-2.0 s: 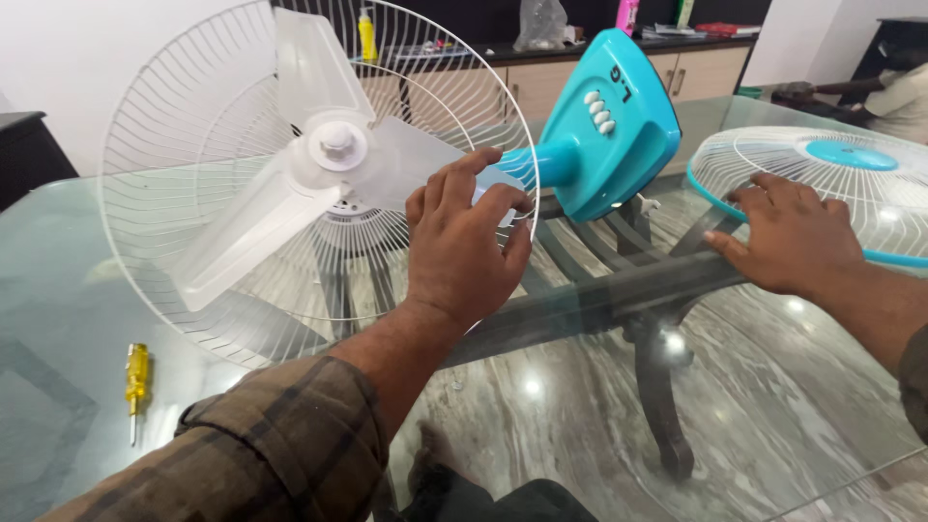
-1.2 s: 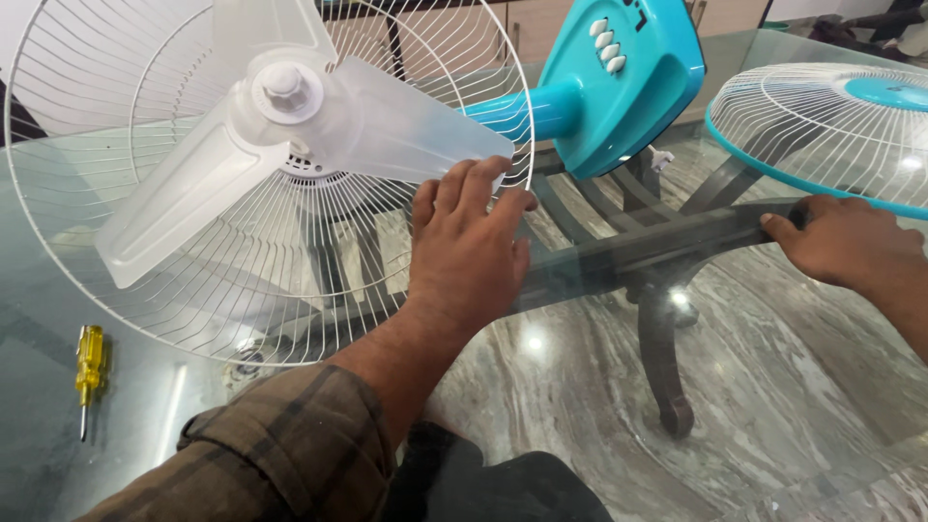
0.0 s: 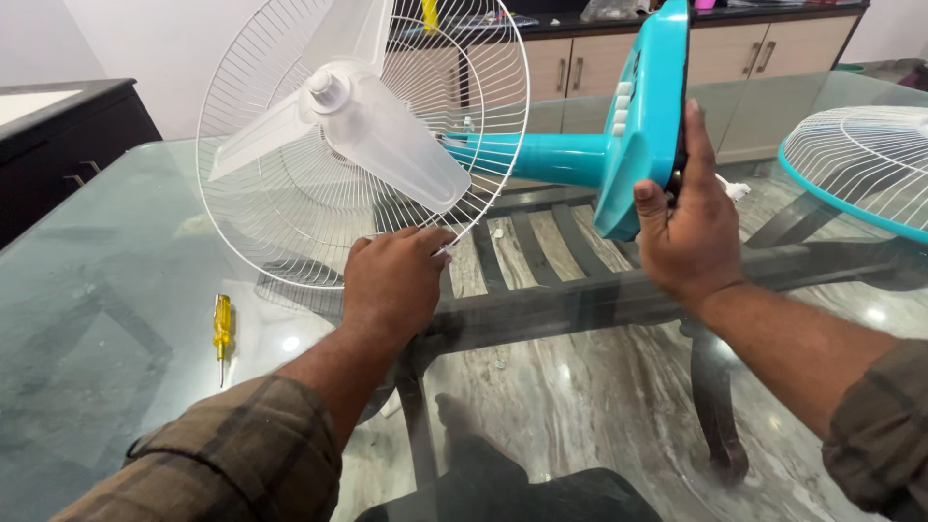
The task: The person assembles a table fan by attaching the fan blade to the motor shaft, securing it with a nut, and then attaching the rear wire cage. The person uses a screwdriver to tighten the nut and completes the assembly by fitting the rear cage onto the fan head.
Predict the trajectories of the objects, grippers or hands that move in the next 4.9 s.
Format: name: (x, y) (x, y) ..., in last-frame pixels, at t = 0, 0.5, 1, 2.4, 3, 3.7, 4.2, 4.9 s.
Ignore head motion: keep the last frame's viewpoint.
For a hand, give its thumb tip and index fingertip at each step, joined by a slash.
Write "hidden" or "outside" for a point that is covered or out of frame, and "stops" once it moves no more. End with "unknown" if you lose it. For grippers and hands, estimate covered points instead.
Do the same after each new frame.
teal table fan with white wire cage: (442, 148) (420, 145) (397, 142) (401, 145) (398, 142) (413, 155) (424, 153) (450, 163)
translucent white three-wing fan blade: (339, 104) (312, 100) (284, 100) (286, 102) (280, 97) (293, 115) (304, 120) (304, 120)
white plastic blade nut: (326, 90) (299, 91) (267, 87) (272, 90) (268, 84) (286, 97) (302, 103) (302, 103)
yellow-handled screwdriver: (222, 332) (222, 332) (222, 332) (190, 305) (181, 306) (160, 324) hidden hidden
left hand: (445, 257)/(451, 241) (358, 311)/(353, 270) (208, 337)/(175, 313) (210, 344)/(204, 319) (198, 348)/(195, 333) (144, 358)/(155, 315) (145, 311)/(94, 272) (268, 213)/(250, 114)
right hand: (639, 193)/(699, 111) (589, 207)/(636, 166) (439, 273)/(460, 277) (373, 252)/(391, 252) (371, 294)/(391, 250) (419, 287)/(446, 262) (471, 222)/(511, 189) (617, 125)/(627, 55)

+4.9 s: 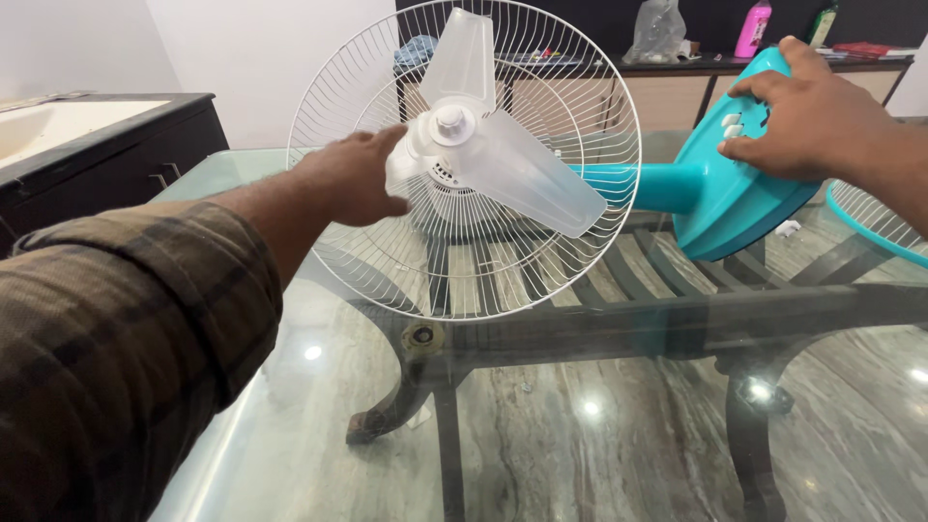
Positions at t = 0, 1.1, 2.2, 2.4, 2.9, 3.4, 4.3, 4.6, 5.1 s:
translucent white three-wing fan blade: (452, 138) (479, 141) (488, 151) (489, 153) (489, 141) stops
white plastic blade nut: (451, 122) (478, 126) hidden hidden hidden hidden hidden hidden hidden
left hand: (408, 211)/(399, 125) (480, 138)/(480, 114) (514, 126)/(469, 131) (513, 118)/(472, 135) (512, 130)/(475, 117) (484, 130)/(501, 104) (507, 134)/(455, 134) (505, 126)/(448, 146) (504, 122)/(457, 143)
right hand: (727, 153)/(740, 89) (747, 158)/(751, 98) (554, 173)/(578, 186) (548, 184)/(568, 202) (513, 245)/(519, 265) (549, 172)/(577, 151) (616, 154)/(629, 156) (605, 199)/(608, 208) (555, 254)/(565, 268)

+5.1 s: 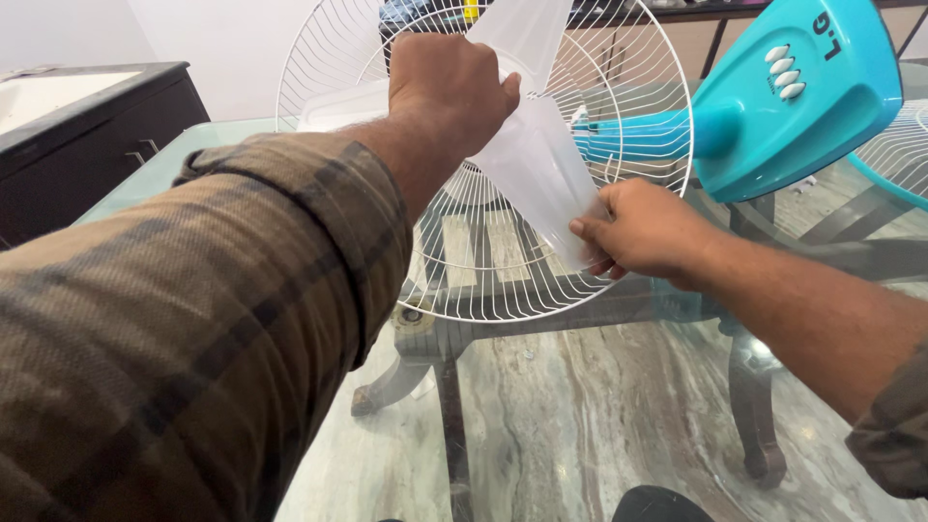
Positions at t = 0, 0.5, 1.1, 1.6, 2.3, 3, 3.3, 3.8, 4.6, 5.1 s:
left hand: (516, 78)/(463, 104) (523, 84)/(466, 103) (517, 89)/(463, 99) (447, 191)/(420, 184) (471, 208)/(468, 219) (517, 216)/(503, 230) (520, 198)/(503, 230) (371, 102)/(378, 108) (384, 201)/(388, 215) (463, 205)/(435, 181)
right hand: (574, 224)/(583, 239) (619, 176)/(631, 190) (647, 121)/(656, 115) (510, 88)/(527, 41) (491, 89)/(530, 60) (476, 74)/(531, 73) (478, 86)/(530, 79) (474, 87)/(523, 69) (475, 87)/(532, 72) (494, 94)/(525, 65)

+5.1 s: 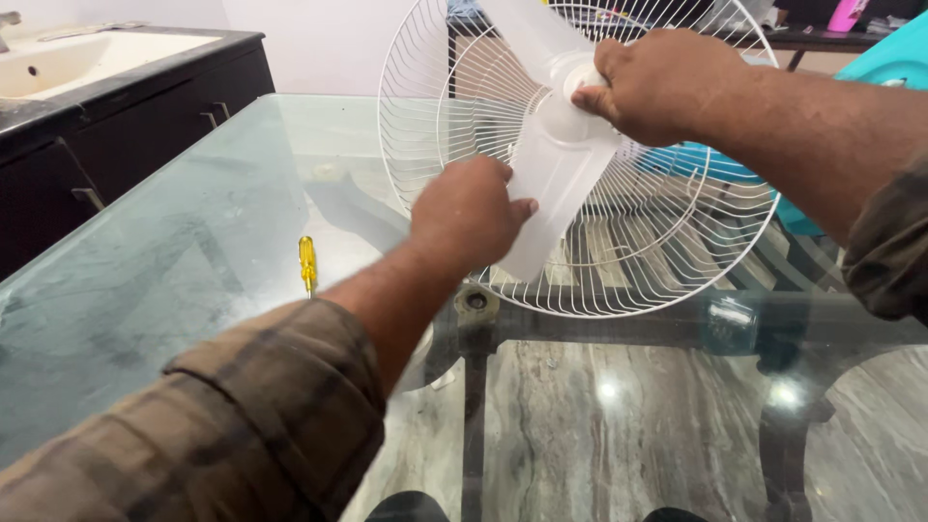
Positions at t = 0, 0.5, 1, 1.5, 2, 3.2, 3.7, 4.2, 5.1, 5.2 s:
left hand: (534, 204)/(506, 177) (580, 233)/(535, 222) (555, 172)/(547, 172) (518, 137)/(473, 179) (556, 126)/(528, 79) (490, 181)/(437, 100) (461, 217)/(429, 175) (455, 217)/(405, 172) (451, 219)/(413, 177) (451, 220)/(414, 176)
right hand: (580, 96)/(615, 70) (580, 96)/(620, 69) (569, 90)/(620, 91) (571, 87)/(623, 99) (571, 83)/(626, 99) (579, 102)/(629, 89) (611, 111)/(631, 58) (590, 100)/(610, 65) (585, 129)/(608, 108) (587, 133)/(613, 92)

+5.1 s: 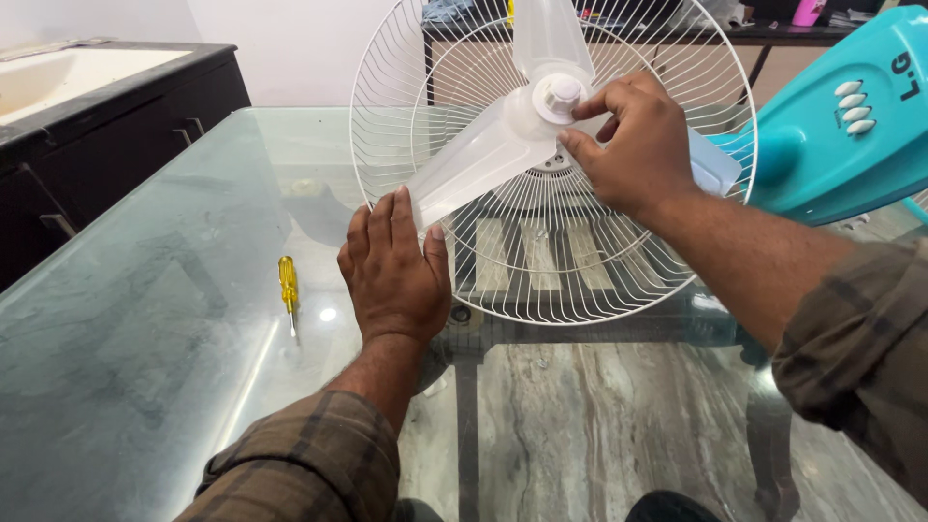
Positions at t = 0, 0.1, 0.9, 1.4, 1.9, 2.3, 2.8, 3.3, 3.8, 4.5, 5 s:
left hand: (436, 231)/(398, 192) (436, 232)/(398, 191) (448, 218)/(409, 183) (548, 166)/(515, 76) (561, 163)/(515, 67) (559, 160)/(525, 82) (539, 163)/(530, 114) (558, 157)/(552, 52) (574, 120)/(551, 27) (565, 114)/(529, 93) (577, 108)/(538, 88)
right hand: (561, 140)/(582, 120) (563, 145)/(586, 105) (658, 219)/(728, 157) (652, 261)/(754, 199) (659, 264)/(757, 199) (660, 267)/(753, 202) (660, 266)/(751, 202) (658, 270)/(702, 205) (623, 288)/(650, 216) stops

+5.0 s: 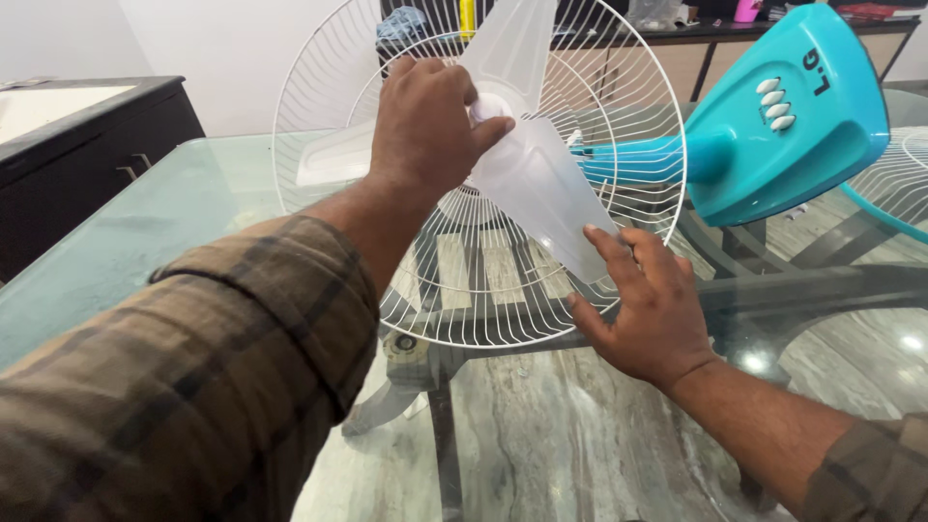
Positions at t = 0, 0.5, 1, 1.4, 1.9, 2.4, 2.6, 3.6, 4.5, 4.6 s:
white plastic blade nut: (486, 112) (491, 109) (487, 111) (488, 110) (492, 113) (496, 110) (494, 108) (265, 189) hidden hidden
left hand: (508, 121)/(468, 104) (502, 120)/(474, 96) (496, 117)/(437, 45) (480, 141)/(425, 109) (435, 124)/(417, 71) (449, 99)/(426, 84) (516, 137)/(475, 76) (285, 192)/(248, 184) (335, 173)/(327, 190) (404, 163)/(402, 202)
right hand: (577, 304)/(593, 230) (579, 301)/(591, 230) (582, 304)/(599, 229) (583, 304)/(604, 224) (586, 302)/(609, 220) (588, 299)/(609, 220) (588, 297)/(607, 220) (588, 294)/(608, 217) (583, 286)/(632, 211) (595, 247)/(637, 192)

